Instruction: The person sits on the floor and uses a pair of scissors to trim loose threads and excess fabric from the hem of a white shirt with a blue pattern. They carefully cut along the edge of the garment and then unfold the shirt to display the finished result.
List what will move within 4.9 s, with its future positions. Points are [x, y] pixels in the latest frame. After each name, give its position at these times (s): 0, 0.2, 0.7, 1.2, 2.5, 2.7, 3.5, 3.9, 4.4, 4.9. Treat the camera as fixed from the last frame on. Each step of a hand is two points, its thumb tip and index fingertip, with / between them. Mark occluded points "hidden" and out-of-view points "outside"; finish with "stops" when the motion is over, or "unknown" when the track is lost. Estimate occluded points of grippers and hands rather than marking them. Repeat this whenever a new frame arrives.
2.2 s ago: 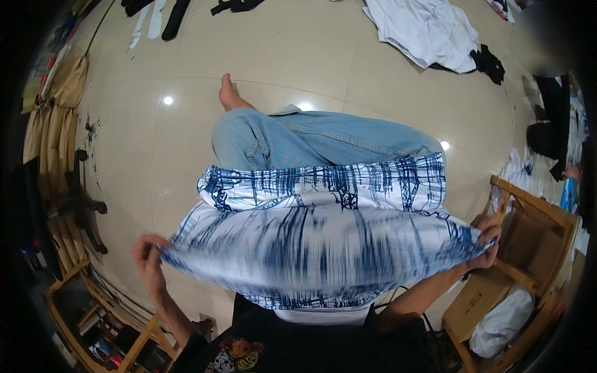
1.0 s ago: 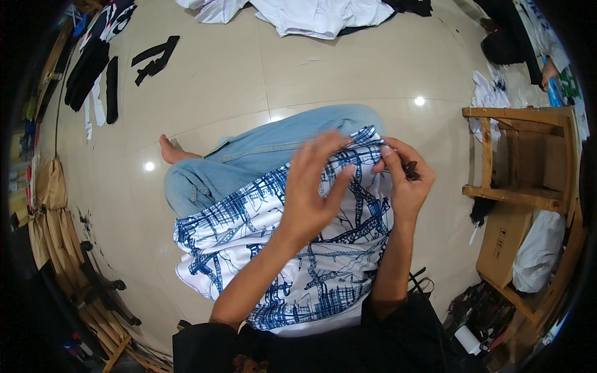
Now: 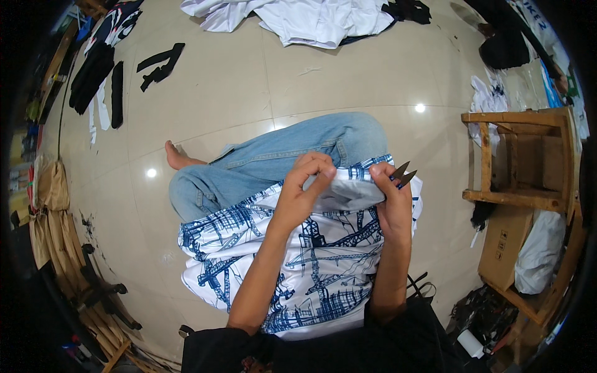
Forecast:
white shirt with blue pattern: [303, 242] [303, 243] [303, 244] [299, 246] [297, 247] [296, 247] [294, 252] stops
blue-handled thread snips: [398, 178] [385, 181] [390, 193] [382, 193] [392, 192] [392, 191] [382, 216] stops
left hand: [334, 172]/[335, 176] [318, 162]/[328, 175] [328, 174]/[333, 167] [324, 169]/[336, 159] [325, 175]/[333, 170] [326, 179]/[333, 169] [335, 199]/[346, 174] [334, 197]/[344, 167] [335, 198]/[344, 169] [337, 199]/[347, 177]
right hand: [374, 167]/[367, 172] [361, 174]/[357, 185] [357, 185]/[359, 179] [352, 186]/[357, 181] [365, 203]/[368, 201] [364, 203]/[367, 200] [374, 230]/[385, 207] [371, 227]/[381, 206] [376, 224]/[385, 205] [378, 228]/[386, 207]

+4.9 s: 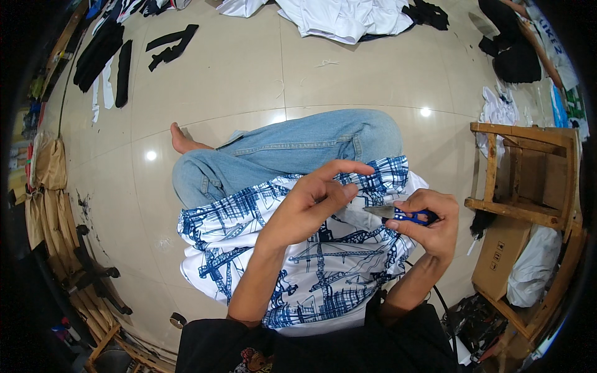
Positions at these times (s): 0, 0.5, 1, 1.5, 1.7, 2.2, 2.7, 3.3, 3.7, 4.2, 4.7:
blue-handled thread snips: [397, 214] [395, 215] [391, 217] [391, 216] [388, 217] [386, 217] [385, 217] [389, 191] [393, 189] [387, 199] [322, 229]
left hand: [353, 195]/[364, 174] [353, 191]/[365, 175] [355, 190]/[366, 175] [356, 189]/[365, 180] [356, 189]/[366, 180] [356, 190]/[366, 181] [357, 190]/[364, 180] [335, 167]/[332, 145] [335, 153]/[334, 144] [324, 160]/[324, 139] [307, 161]/[314, 167]
right hand: [390, 228]/[400, 207] [388, 227]/[396, 208] [386, 228]/[392, 209] [387, 228]/[393, 208] [385, 229]/[391, 210] [384, 228]/[389, 211] [384, 224]/[390, 207] [371, 197]/[370, 192] [374, 193]/[371, 190] [365, 202]/[371, 187] [335, 225]/[324, 207]

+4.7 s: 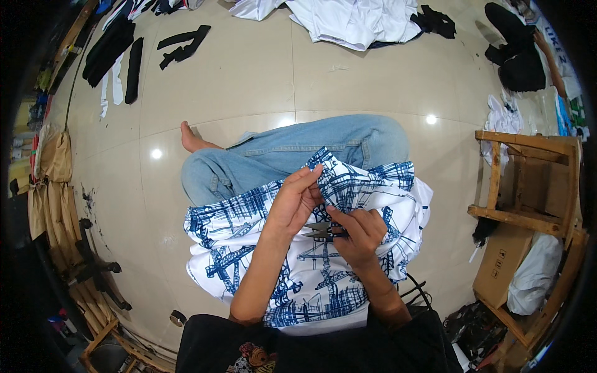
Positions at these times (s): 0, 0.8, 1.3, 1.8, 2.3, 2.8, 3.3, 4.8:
white shirt with blue pattern: [306, 250] [306, 247] [287, 252] [279, 258] [285, 248] stops
blue-handled thread snips: [329, 230] [441, 188] [460, 184] [213, 211] [244, 172] [233, 188] stops
left hand: [317, 164]/[324, 170] [306, 260]/[298, 247] [214, 239]/[195, 240] [201, 230]/[200, 228] [199, 218]/[204, 217] [205, 217]/[202, 206] [200, 210]/[206, 211] [201, 209]/[194, 195]
right hand: [343, 228]/[333, 209] [433, 174]/[438, 172] [437, 171]/[451, 165] [207, 224]/[214, 223] [231, 183]/[233, 185] [226, 205]/[228, 205] [225, 205]/[226, 203] [222, 201]/[221, 202]

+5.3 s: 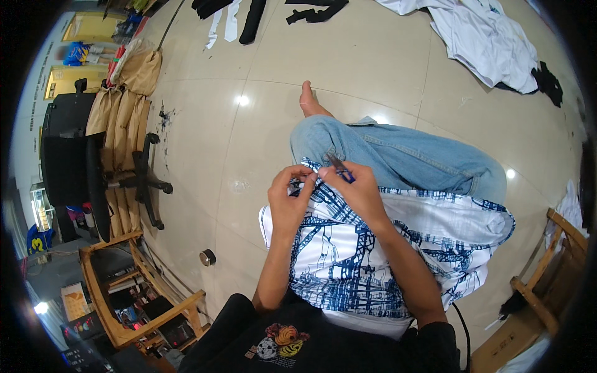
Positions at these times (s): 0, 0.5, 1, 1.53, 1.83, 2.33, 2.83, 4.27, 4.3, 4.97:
blue-handled thread snips: [340, 169] [339, 166] [339, 166] [341, 173] [339, 182] [337, 182] [336, 180] [335, 172] stops
left hand: [312, 176]/[308, 170] [317, 181]/[314, 173] [311, 172]/[312, 171] [309, 169]/[310, 169] [311, 170]/[312, 170] [312, 170]/[312, 170] [313, 171]/[312, 171] [295, 170]/[298, 171] [296, 170]/[299, 170] [307, 174]/[307, 176]
right hand: [331, 173]/[333, 174] [325, 179]/[325, 177] [327, 178]/[326, 173] [335, 180]/[348, 169] [335, 190]/[344, 182] [334, 190]/[343, 182] [333, 186]/[341, 180] [322, 179]/[320, 180] [322, 179]/[320, 180] [327, 179]/[334, 174]

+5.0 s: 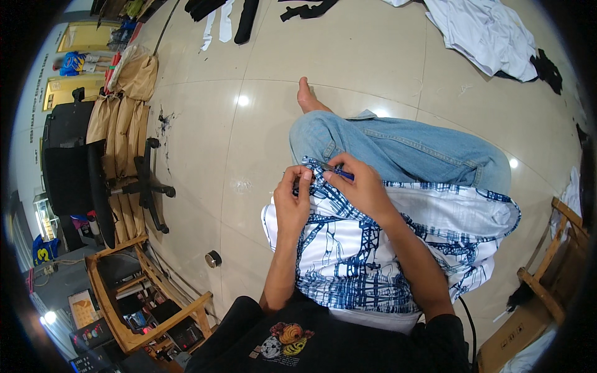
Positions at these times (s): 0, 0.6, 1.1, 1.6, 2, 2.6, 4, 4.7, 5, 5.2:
blue-handled thread snips: [336, 171] [330, 185] [349, 155] [347, 154] [339, 168] [339, 165] [356, 154] [386, 133] stops
left hand: [308, 172]/[308, 173] [309, 173]/[309, 175] [254, 170]/[242, 165] [322, 188]/[319, 167] [309, 176]/[312, 160] [284, 140]/[290, 143] [263, 167]/[256, 168] [322, 180]/[311, 174] [303, 165]/[302, 158] [301, 169]/[301, 157]
right hand: [329, 176]/[336, 171] [329, 190]/[337, 187] [342, 167]/[351, 156] [333, 165]/[334, 171] [323, 178]/[319, 175] [328, 179]/[337, 184] [341, 177]/[339, 171] [360, 147]/[355, 140] [355, 148]/[351, 141] [358, 144]/[355, 135]

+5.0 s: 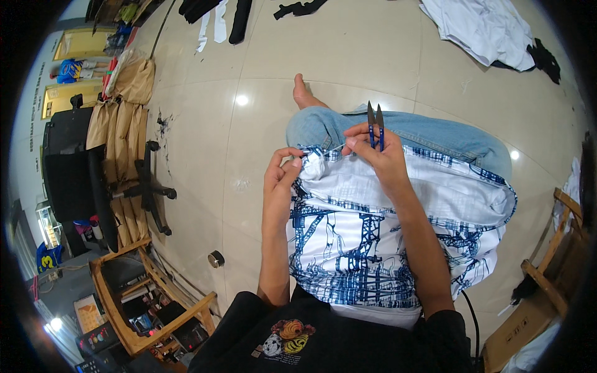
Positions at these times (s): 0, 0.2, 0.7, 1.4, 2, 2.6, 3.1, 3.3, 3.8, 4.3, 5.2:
blue-handled thread snips: [376, 127] [380, 124] [354, 146] [350, 148] [336, 167] [329, 173] [326, 170] [348, 146] [353, 151] [337, 165] [340, 167]
left hand: [301, 161]/[300, 153] [299, 164]/[299, 153] [308, 169]/[307, 158] [323, 173]/[321, 161] [289, 157]/[291, 162] [292, 163]/[294, 164] [273, 162]/[275, 161] [234, 169]/[218, 159] [322, 161]/[313, 146] [320, 165]/[318, 159] [312, 162]/[312, 161]
right hand: [352, 141]/[347, 135] [354, 137]/[352, 129] [335, 157]/[336, 154] [330, 161]/[331, 160] [330, 181]/[342, 165] [323, 186]/[333, 178] [321, 184]/[329, 173] [337, 152]/[343, 148] [334, 157]/[336, 152] [340, 167]/[334, 156] [333, 178]/[341, 169]

